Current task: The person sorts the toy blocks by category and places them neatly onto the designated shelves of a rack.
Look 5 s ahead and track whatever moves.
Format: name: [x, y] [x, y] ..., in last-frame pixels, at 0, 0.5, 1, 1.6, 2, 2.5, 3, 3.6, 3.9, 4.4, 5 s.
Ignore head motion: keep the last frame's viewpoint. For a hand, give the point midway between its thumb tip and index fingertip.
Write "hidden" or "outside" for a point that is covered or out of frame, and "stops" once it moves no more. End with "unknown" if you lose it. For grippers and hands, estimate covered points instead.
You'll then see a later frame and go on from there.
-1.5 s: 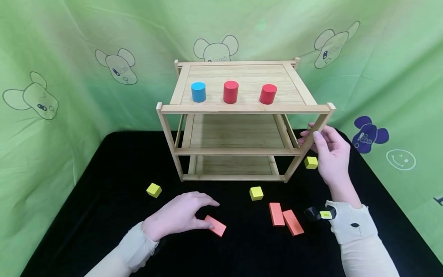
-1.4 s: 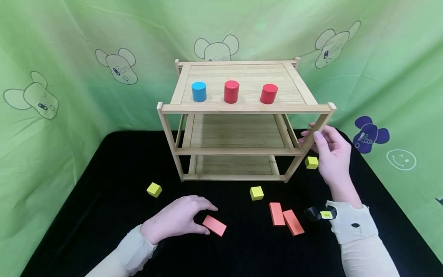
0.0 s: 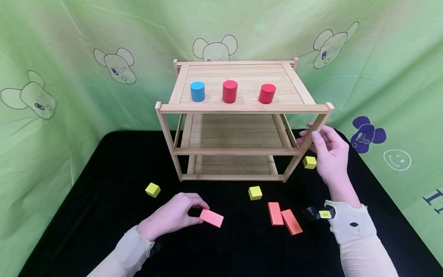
orange rectangular block: [212, 218] [205, 200] [200, 188] [200, 174] [202, 164] [206, 152] [210, 146] [211, 141] stops
left hand: [217, 216] [210, 199] [205, 187] [204, 174] [207, 165] [210, 153] [215, 146] [216, 141] [216, 141] [215, 140] [225, 142]

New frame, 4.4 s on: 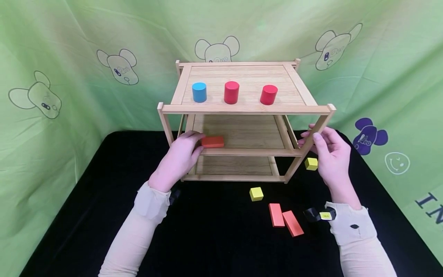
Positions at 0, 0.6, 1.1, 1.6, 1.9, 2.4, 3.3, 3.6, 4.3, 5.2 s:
left hand: [217, 141] [226, 143] [238, 155] [235, 162] [224, 153] [177, 134] [184, 129] stops

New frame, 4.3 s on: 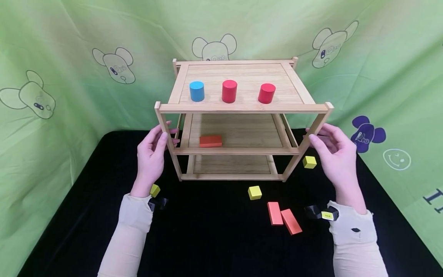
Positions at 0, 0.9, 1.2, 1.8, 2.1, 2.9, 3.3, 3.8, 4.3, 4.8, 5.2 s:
orange rectangular block: [291, 222] [291, 222] [291, 222] [291, 222] [291, 222] [291, 217] [293, 208] [290, 192] [285, 184] [280, 178] [274, 169]
right hand: [325, 130] [334, 141] [320, 158] [301, 192] [300, 212] [306, 225] [309, 213] [306, 195] [302, 186] [296, 181] [292, 171]

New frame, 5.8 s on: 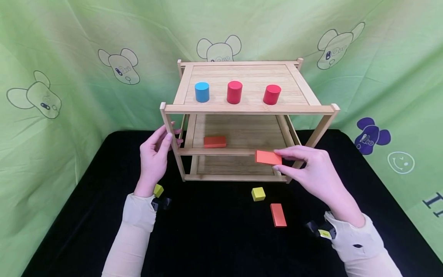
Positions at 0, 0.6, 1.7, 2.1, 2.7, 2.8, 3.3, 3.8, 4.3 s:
orange rectangular block: [269, 158] [259, 148] [246, 141] stops
right hand: [287, 161] [276, 150] [263, 142] [264, 143] [264, 142] [264, 142] [264, 142] [265, 140] [272, 145]

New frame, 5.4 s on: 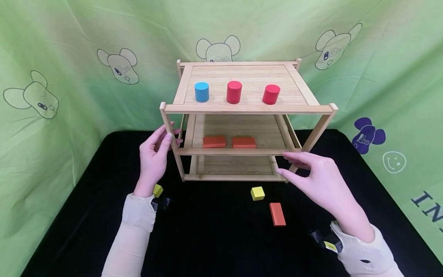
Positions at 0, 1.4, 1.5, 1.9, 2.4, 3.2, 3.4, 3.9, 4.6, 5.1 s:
orange rectangular block: [278, 215] [278, 215] [278, 215] [277, 212] [276, 208] [279, 196] [280, 194] [282, 185] [284, 167] [282, 157]
right hand: [292, 163] [289, 203] [289, 208] [289, 220] [293, 213] [296, 200] [296, 197] [299, 188] [302, 169] [301, 158]

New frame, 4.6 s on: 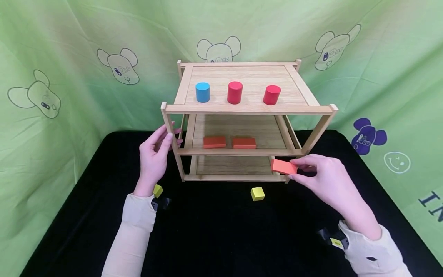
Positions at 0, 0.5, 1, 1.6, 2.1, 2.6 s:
orange rectangular block: [284, 167] [282, 157] [279, 150] [276, 146] [273, 143] [271, 142]
right hand: [302, 169] [301, 159] [297, 152] [294, 147] [291, 143] [291, 141]

